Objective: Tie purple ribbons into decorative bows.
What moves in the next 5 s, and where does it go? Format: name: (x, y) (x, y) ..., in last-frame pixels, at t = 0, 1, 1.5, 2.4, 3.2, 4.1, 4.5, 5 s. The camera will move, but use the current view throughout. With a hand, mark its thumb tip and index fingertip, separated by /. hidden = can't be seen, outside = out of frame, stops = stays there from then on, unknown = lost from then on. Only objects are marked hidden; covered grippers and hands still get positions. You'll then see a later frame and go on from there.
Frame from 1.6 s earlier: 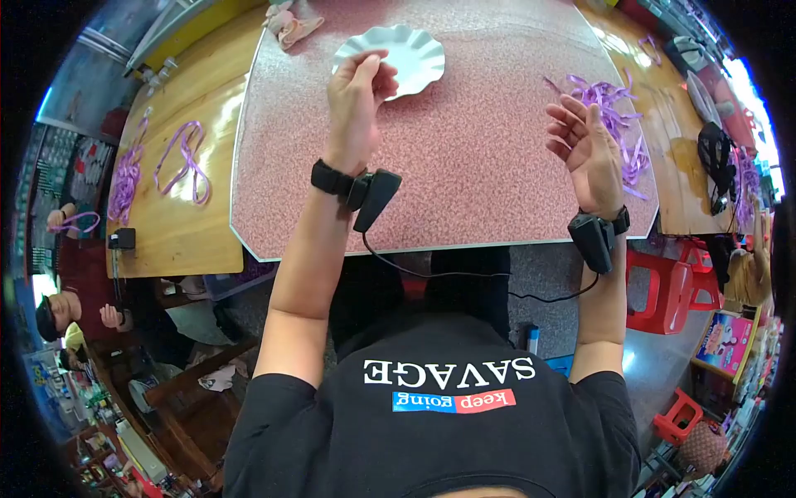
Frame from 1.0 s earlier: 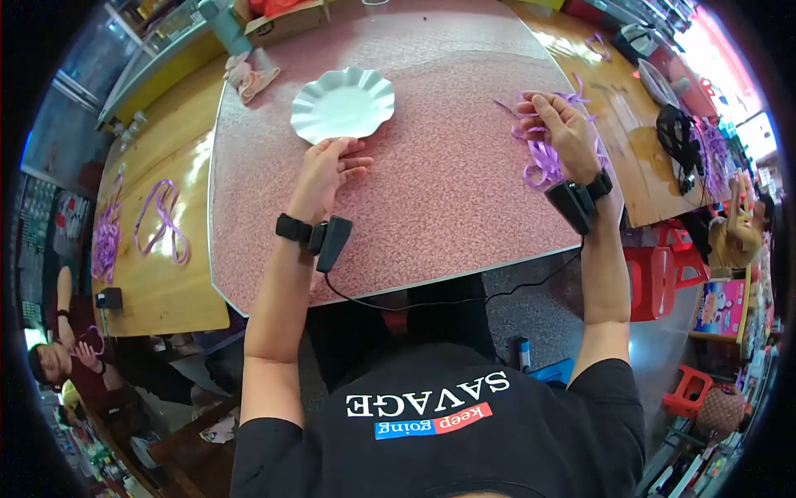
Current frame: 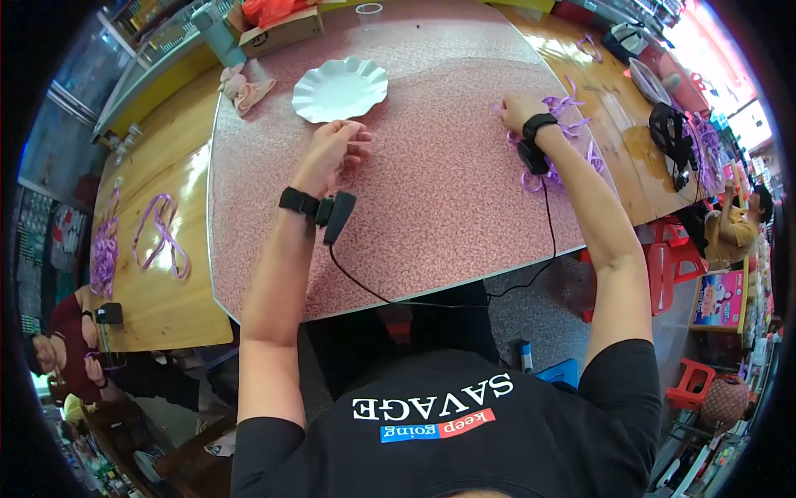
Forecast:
purple ribbon strand: (500, 110) (500, 111) (475, 122) (464, 187) (459, 186) (408, 113) (436, 118) (434, 148)
left hand: (357, 122)/(363, 129) (338, 94)/(322, 80) (419, 99)/(410, 101) (404, 167)/(399, 169) (405, 165)/(398, 169) (352, 111)/(340, 112) (404, 96)/(398, 136) (406, 126)/(412, 150)
right hand: (504, 111)/(511, 110) (473, 95)/(470, 101) (421, 111)/(417, 117) (374, 85)/(366, 51) (368, 66)/(363, 48) (406, 112)/(412, 115) (416, 120)/(414, 118) (445, 151)/(442, 142)

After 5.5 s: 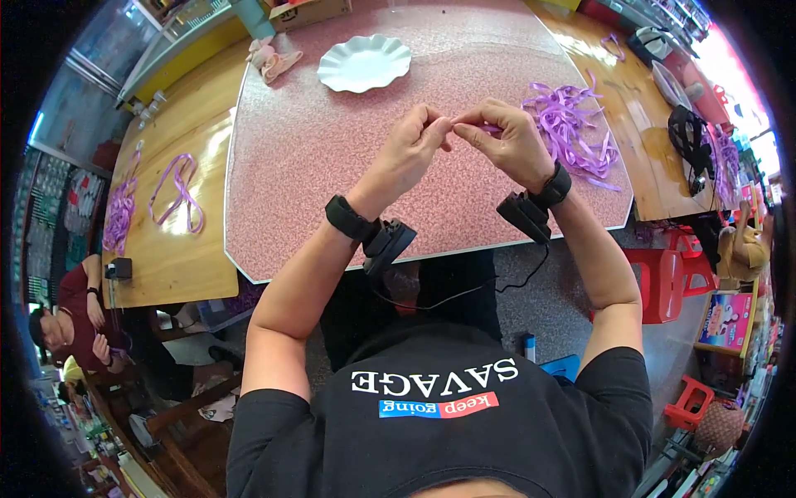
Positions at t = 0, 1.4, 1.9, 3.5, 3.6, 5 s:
purple ribbon strand: (488, 128) (464, 130) (454, 122) (457, 120) (458, 119) (451, 120)
left hand: (448, 117)/(450, 133) (431, 109)/(438, 132) (443, 125)/(449, 132) (448, 127)/(444, 126) (447, 125)/(445, 126) (448, 125)/(441, 114)

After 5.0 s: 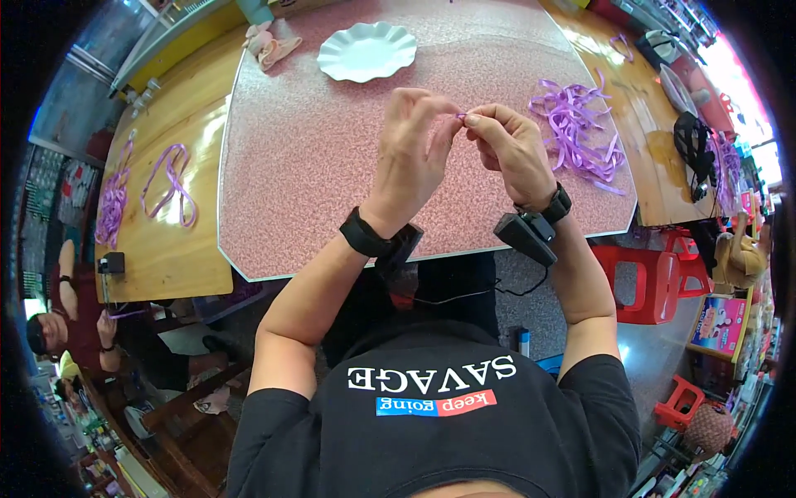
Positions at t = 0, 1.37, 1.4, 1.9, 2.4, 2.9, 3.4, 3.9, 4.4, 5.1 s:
purple ribbon strand: (461, 117) (488, 135) (490, 135) (495, 144) (492, 146) (542, 168) (518, 169) (510, 166) (512, 165) (547, 163)
left hand: (458, 122)/(452, 110) (459, 136)/(450, 129) (458, 136)/(449, 128) (460, 139)/(453, 133) (463, 139)/(457, 140) (451, 135)/(452, 139) (422, 130)/(423, 125) (439, 125)/(433, 127) (449, 130)/(440, 155) (458, 155)/(454, 173)
right hand: (473, 117)/(466, 120) (468, 135)/(466, 128) (467, 136)/(466, 128) (472, 141)/(470, 133) (474, 146)/(473, 136) (455, 144)/(456, 136) (423, 131)/(423, 121) (429, 138)/(422, 128) (441, 138)/(436, 126) (471, 156)/(470, 151)

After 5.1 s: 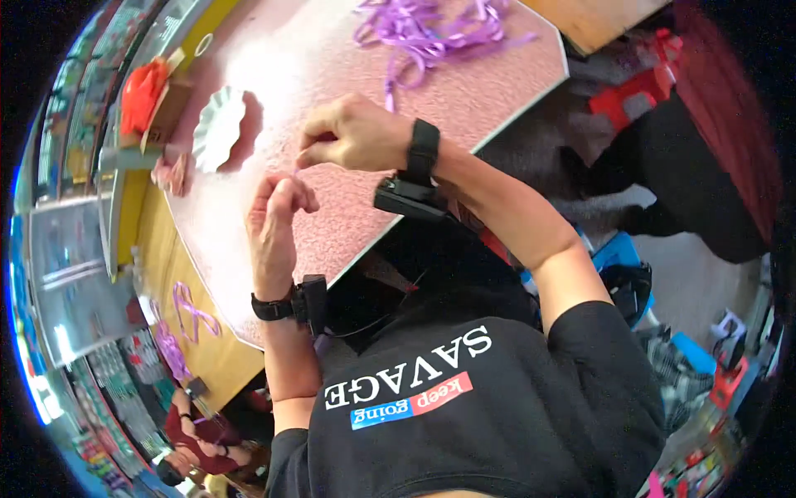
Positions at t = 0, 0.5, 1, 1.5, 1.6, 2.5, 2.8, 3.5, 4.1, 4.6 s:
purple ribbon strand: (389, 92) (247, 104) (309, 96) (302, 136) (306, 138) (276, 171) (289, 165) (336, 193) stops
left hand: (286, 179)/(298, 193) (243, 138)/(270, 100) (276, 175)/(286, 165) (239, 238)/(245, 238) (238, 244)/(244, 242) (246, 214)/(261, 206) (256, 210)/(268, 206) (255, 186)/(273, 185) (254, 183)/(283, 187) (262, 191)/(276, 188)
right hand: (306, 162)/(308, 154) (234, 91)/(225, 94) outside outside outside (295, 147)/(302, 145) (314, 135)/(323, 132) (270, 190)/(264, 178) (274, 178)/(271, 171) (275, 182)/(278, 174)

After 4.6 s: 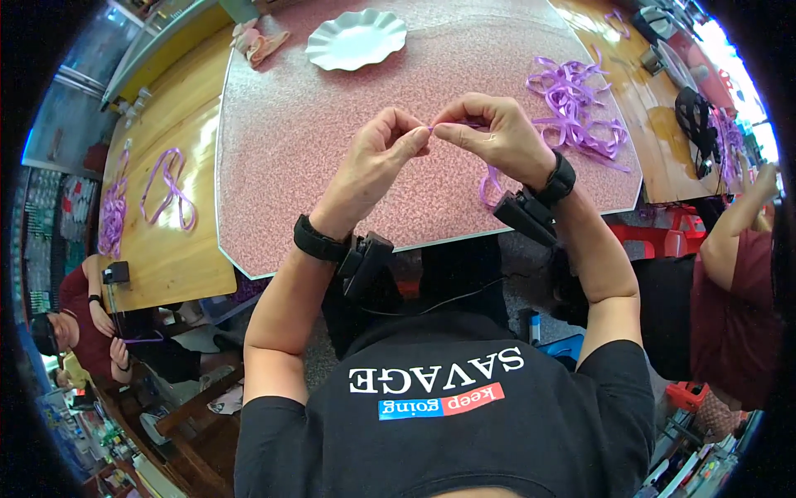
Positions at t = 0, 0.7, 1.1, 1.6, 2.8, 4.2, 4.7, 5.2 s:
purple ribbon strand: (489, 184) (493, 178) (485, 185) (480, 179) (464, 168) (472, 169) (481, 169) (481, 175)
left hand: (424, 126)/(427, 134) (435, 127)/(434, 131) (428, 113)/(431, 111) (440, 128)/(438, 122) (428, 113)/(431, 115) (422, 106)/(421, 108) (429, 112)/(427, 101) (429, 119)/(424, 110)
right hand: (443, 130)/(438, 124) (456, 119)/(448, 113) (450, 114)/(442, 110) (450, 108)/(446, 122) (441, 115)/(439, 112) (445, 106)/(438, 104) (448, 114)/(438, 110) (447, 118)/(441, 115)

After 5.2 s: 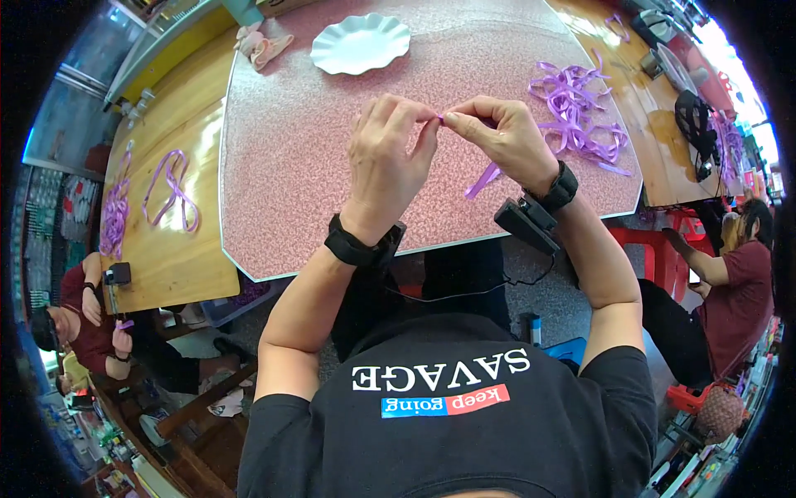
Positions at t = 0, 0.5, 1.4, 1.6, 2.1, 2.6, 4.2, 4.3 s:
purple ribbon strand: (484, 179) (487, 179) (497, 179) (496, 177) (484, 190) (480, 186) (476, 143) (476, 143)
left hand: (433, 124)/(428, 116) (449, 129)/(450, 105) (436, 123)/(440, 142) (436, 129)/(445, 140) (445, 132)/(441, 126) (452, 138)/(444, 132) (431, 120)/(442, 126) (432, 120)/(443, 127)
right hand: (451, 123)/(444, 120) (458, 122)/(451, 121) (469, 136)/(464, 126) (474, 128)/(468, 121) (455, 131)/(449, 128) (462, 118)/(454, 126) (460, 132)/(456, 121) (460, 133)/(457, 122)

